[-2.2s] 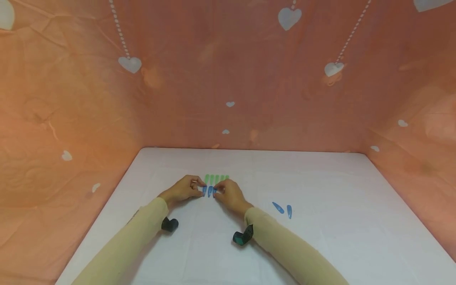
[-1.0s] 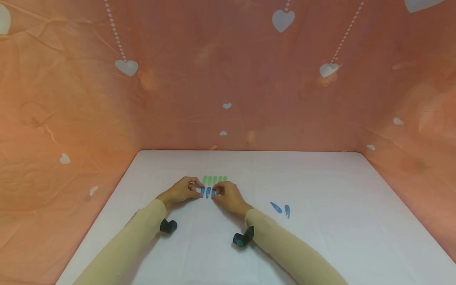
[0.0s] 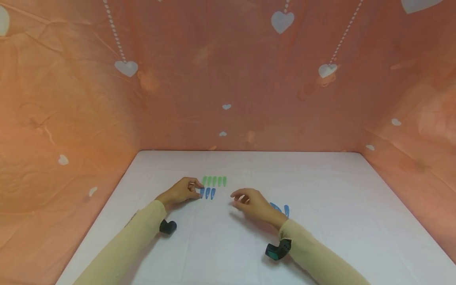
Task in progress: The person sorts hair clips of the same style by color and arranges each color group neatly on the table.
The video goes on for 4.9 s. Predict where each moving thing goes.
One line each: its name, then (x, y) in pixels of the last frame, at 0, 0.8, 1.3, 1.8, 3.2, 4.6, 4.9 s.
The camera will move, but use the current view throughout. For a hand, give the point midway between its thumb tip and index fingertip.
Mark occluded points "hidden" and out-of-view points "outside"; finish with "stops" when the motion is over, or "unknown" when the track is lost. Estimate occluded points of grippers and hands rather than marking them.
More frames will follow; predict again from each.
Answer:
blue snap hair clip: (275, 206) (275, 206) (276, 207) (275, 206) (260, 190) (226, 191) (221, 192)
right hand: (229, 201) (268, 200) (276, 207) (276, 209) (257, 187) (223, 190) (218, 191)

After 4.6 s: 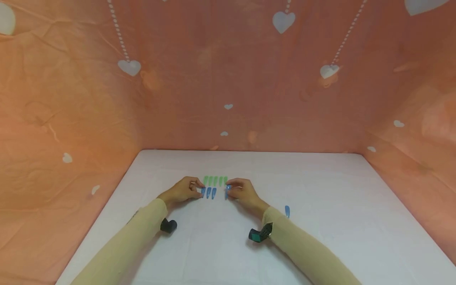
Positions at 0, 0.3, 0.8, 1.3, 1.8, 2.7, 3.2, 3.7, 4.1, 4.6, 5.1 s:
right hand: (225, 190) (219, 190) (216, 191) (215, 190) (216, 190) (217, 193) (218, 190) (223, 190) (232, 192) (252, 195) (269, 198)

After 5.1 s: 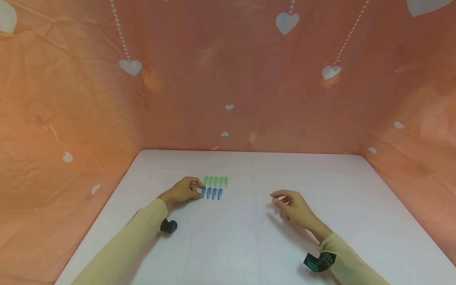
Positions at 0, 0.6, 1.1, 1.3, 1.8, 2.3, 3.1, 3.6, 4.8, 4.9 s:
blue snap hair clip: (288, 217) (288, 217) (287, 212) (286, 212) (285, 211) (282, 210) (280, 208) (274, 204) (259, 196) (257, 196)
right hand: (269, 199) (283, 201) (285, 207) (283, 210) (282, 211) (279, 212) (277, 209) (271, 206) (256, 198) (255, 198)

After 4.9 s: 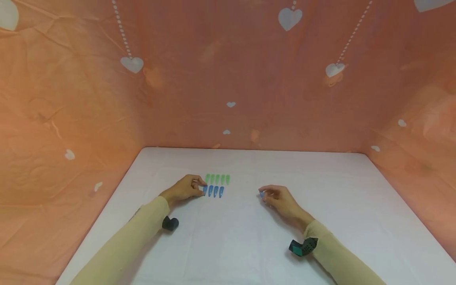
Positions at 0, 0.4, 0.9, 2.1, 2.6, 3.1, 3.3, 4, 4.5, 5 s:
blue snap hair clip: (261, 195) (255, 193) (248, 191) (232, 188) (227, 188) stops
right hand: (259, 196) (252, 195) (245, 193) (229, 190) (224, 190) stops

